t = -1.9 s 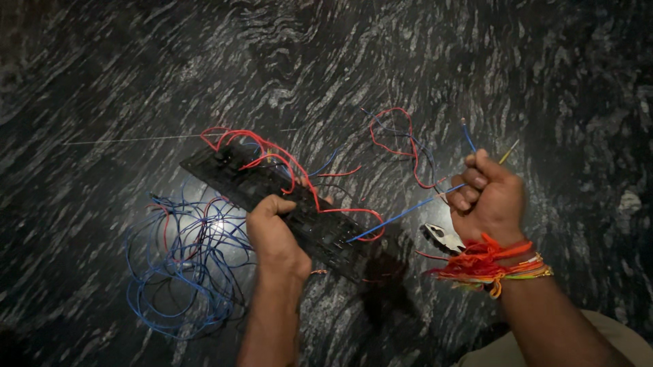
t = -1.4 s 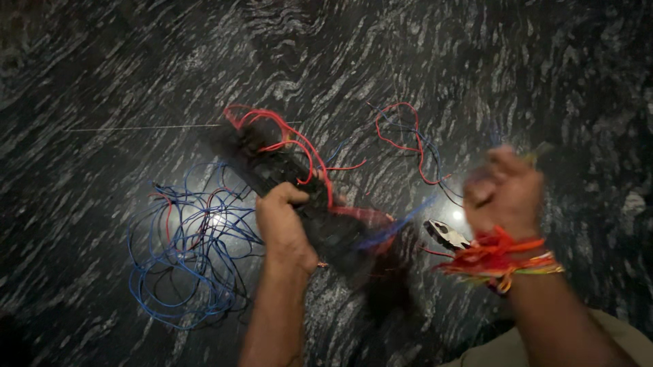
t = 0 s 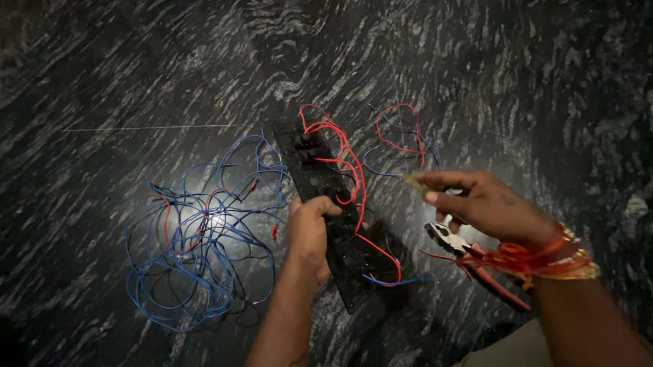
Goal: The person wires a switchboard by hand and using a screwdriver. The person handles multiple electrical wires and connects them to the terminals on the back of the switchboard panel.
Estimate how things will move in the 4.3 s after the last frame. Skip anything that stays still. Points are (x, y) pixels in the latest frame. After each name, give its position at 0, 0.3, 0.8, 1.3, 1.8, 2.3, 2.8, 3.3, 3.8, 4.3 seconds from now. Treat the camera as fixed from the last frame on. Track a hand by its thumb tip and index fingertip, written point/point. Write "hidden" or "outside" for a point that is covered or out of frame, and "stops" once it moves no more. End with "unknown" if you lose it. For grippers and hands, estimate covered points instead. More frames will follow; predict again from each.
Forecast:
black switchboard panel: (326, 212) (314, 207) (303, 208) (308, 209) (313, 215) (317, 211) stops
yellow screwdriver: (423, 188) (422, 238) (404, 234) (391, 244) (394, 248) (393, 258) stops
short blue wire: (396, 282) (389, 266) (384, 257) (379, 270) (378, 277) (378, 278) (373, 277) (375, 278) (377, 283) (379, 282)
short red wire: (352, 174) (333, 169) (324, 168) (334, 177) (338, 180) (346, 179) (351, 182) (344, 182) (348, 183) (349, 181)
left hand: (335, 208)/(335, 193) (322, 203)/(320, 183) (313, 202)/(307, 181) (319, 205)/(317, 186) (324, 207)/(320, 187) (326, 204)/(323, 186) (332, 208)/(328, 182) (329, 208)/(324, 184) (331, 209)/(328, 189) (333, 208)/(330, 190)
right hand: (432, 196)/(417, 178) (411, 247)/(400, 236) (394, 236)/(397, 238) (381, 258)/(380, 247) (384, 260)/(379, 253) (385, 267)/(382, 263) (376, 271)/(388, 271) (380, 272)/(378, 259) (387, 258)/(393, 266) (386, 259)/(391, 261)

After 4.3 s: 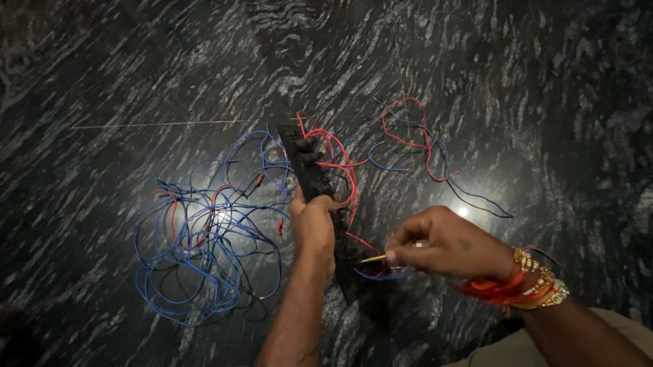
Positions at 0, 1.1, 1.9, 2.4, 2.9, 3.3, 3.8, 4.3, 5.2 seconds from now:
black switchboard panel: (322, 209) (313, 209) (320, 201) (337, 209) (343, 207) (348, 214) (347, 211) (349, 216) (349, 221)
yellow screwdriver: (399, 254) (404, 238) (422, 201) (410, 198) (412, 196) (410, 196) (407, 202) (411, 206) (407, 198)
short blue wire: (383, 278) (381, 271) (380, 192) (378, 197) stops
short red wire: (350, 176) (334, 169) (333, 158) (364, 179) (375, 187) (378, 193) (381, 192) (385, 200) (380, 201)
left hand: (334, 205)/(331, 186) (321, 196)/(317, 179) (316, 187)/(315, 175) (339, 200)/(340, 183) (357, 179)/(361, 185) (350, 181)/(351, 171) (339, 178)/(357, 178) (329, 172)/(363, 196) (341, 172)/(356, 212)
right hand: (388, 255)/(393, 257) (390, 261)/(393, 249) (406, 218)/(408, 198) (408, 208)/(403, 190) (399, 201)/(397, 186) (405, 196)/(403, 187) (395, 206)/(397, 193) (393, 212)/(393, 197) (389, 202)/(391, 180)

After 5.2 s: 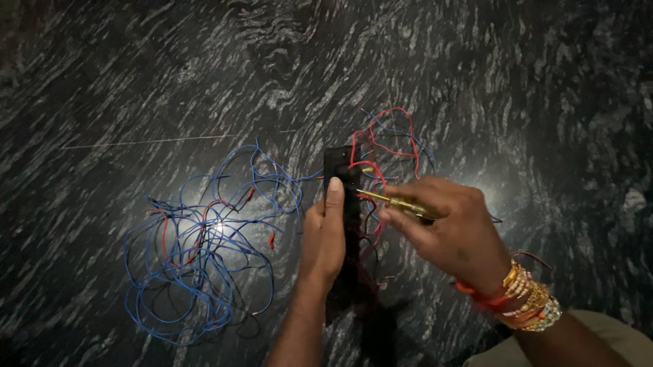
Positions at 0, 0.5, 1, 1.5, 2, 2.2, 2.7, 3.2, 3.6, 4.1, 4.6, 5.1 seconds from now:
black switchboard panel: (345, 229) (347, 229) (347, 231) (345, 234) (345, 233) (345, 234) (346, 236) (347, 234) (349, 235) (349, 235) (349, 241) (368, 254)
yellow screwdriver: (401, 205) (408, 206) (409, 214) (408, 214) (407, 211) (410, 204) (416, 203) (415, 202) (414, 204) (414, 203) (422, 195) (411, 214)
short red wire: (374, 208) hidden hidden hidden hidden hidden hidden hidden hidden hidden (379, 216) (396, 231)
left hand: (335, 180)/(351, 219) (358, 193)/(345, 185) (359, 202)/(342, 174) (358, 202)/(338, 176) (355, 199)/(334, 194) (356, 201)/(334, 195) (355, 203)/(336, 211) (356, 202)/(338, 206) (359, 199)/(342, 212) (358, 200)/(343, 209) (349, 203)/(340, 215) (373, 212)/(365, 225)
right hand: (383, 210)/(385, 188) (398, 209)/(393, 207) (406, 208)/(390, 232) (392, 216)/(391, 198) (400, 201)/(404, 223) (405, 210)/(400, 199) (403, 209)/(401, 200) (405, 208)/(401, 197) (406, 199)/(403, 205) (404, 207)/(400, 202) (415, 211)/(411, 198) (386, 216)/(395, 207)

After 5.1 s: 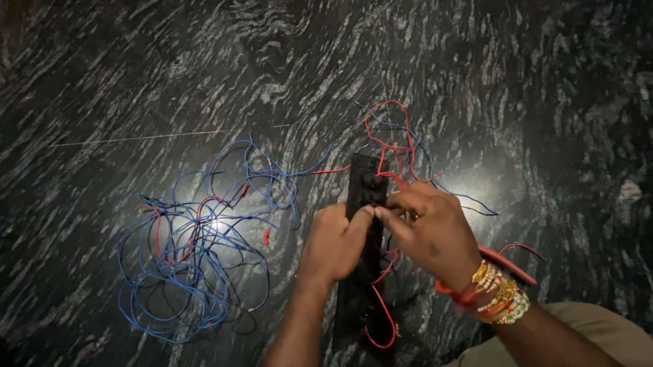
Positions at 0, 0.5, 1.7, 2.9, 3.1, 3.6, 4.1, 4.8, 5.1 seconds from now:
black switchboard panel: (363, 250) (346, 235) (343, 228) (339, 229) (339, 232) (337, 232) (341, 228) stops
yellow screwdriver: (406, 209) (436, 181) (403, 215) (398, 222) (404, 218) (402, 220) (402, 212) (408, 211) (430, 197)
short red wire: (391, 226) (388, 210) (382, 224) (382, 239) (382, 241) (380, 241) (385, 232) (386, 237) (378, 217)
left hand: (368, 207)/(361, 221) (330, 190)/(332, 210) (335, 185)/(334, 192) (339, 193)/(327, 208) (344, 197)/(331, 214) (339, 194)/(331, 204) (337, 190)/(333, 197) (336, 190)/(334, 200) (323, 186)/(326, 206)
right hand: (381, 211)/(390, 202) (406, 186)/(405, 191) (389, 223)/(389, 209) (375, 235)/(377, 217) (385, 224)/(383, 217) (389, 219)/(387, 226) (396, 214)/(392, 216) (398, 225)/(390, 212) (403, 214)/(405, 195)

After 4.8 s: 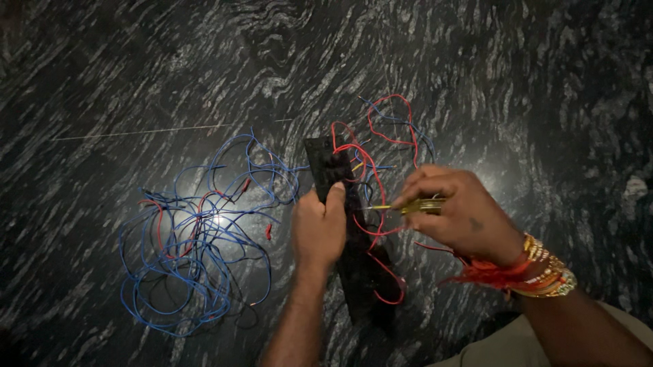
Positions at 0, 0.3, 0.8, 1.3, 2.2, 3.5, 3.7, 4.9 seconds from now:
black switchboard panel: (345, 226) (346, 223) (327, 222) (328, 219) (335, 223) (344, 231) (343, 223) (341, 221)
yellow screwdriver: (410, 206) (433, 192) (429, 243) (402, 197) (404, 209) (404, 214) (404, 211) (403, 203)
short red wire: (388, 232) (380, 213) (377, 275) (370, 194) (360, 190) hidden hidden hidden
left hand: (338, 185)/(335, 196) (325, 181)/(327, 202) (309, 177)/(312, 194) (304, 177)/(308, 199) (321, 180)/(323, 198) (356, 195)/(336, 205) (352, 193)/(338, 204) (344, 185)/(336, 202)
right hand: (401, 220)/(392, 207) (406, 209)/(407, 190) (407, 272)/(397, 266) (389, 209)/(388, 204) (390, 222)/(389, 210) (388, 211)/(390, 229) (393, 219)/(396, 213) (397, 197)/(394, 199)

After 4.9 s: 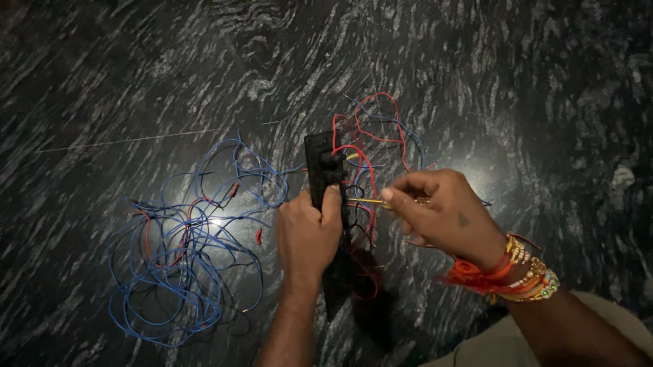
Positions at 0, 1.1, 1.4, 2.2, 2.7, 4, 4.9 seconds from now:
black switchboard panel: (332, 222) (340, 225) (349, 228) (361, 232) (362, 235) (329, 223) (323, 224)
yellow screwdriver: (393, 202) (405, 188) (400, 195) (405, 192) (407, 203) (402, 204) (386, 222)
left hand: (333, 186)/(326, 203) (341, 186)/(331, 203) (353, 190)/(343, 206) (354, 189)/(352, 216) (356, 188)/(357, 211) (309, 179)/(308, 192) (316, 185)/(313, 201)
right hand: (386, 196)/(384, 199) (378, 209)/(377, 199) (373, 202)/(385, 196) (373, 193)/(376, 187) (377, 194)/(379, 193) (386, 212)/(388, 206) (370, 238)/(367, 221)

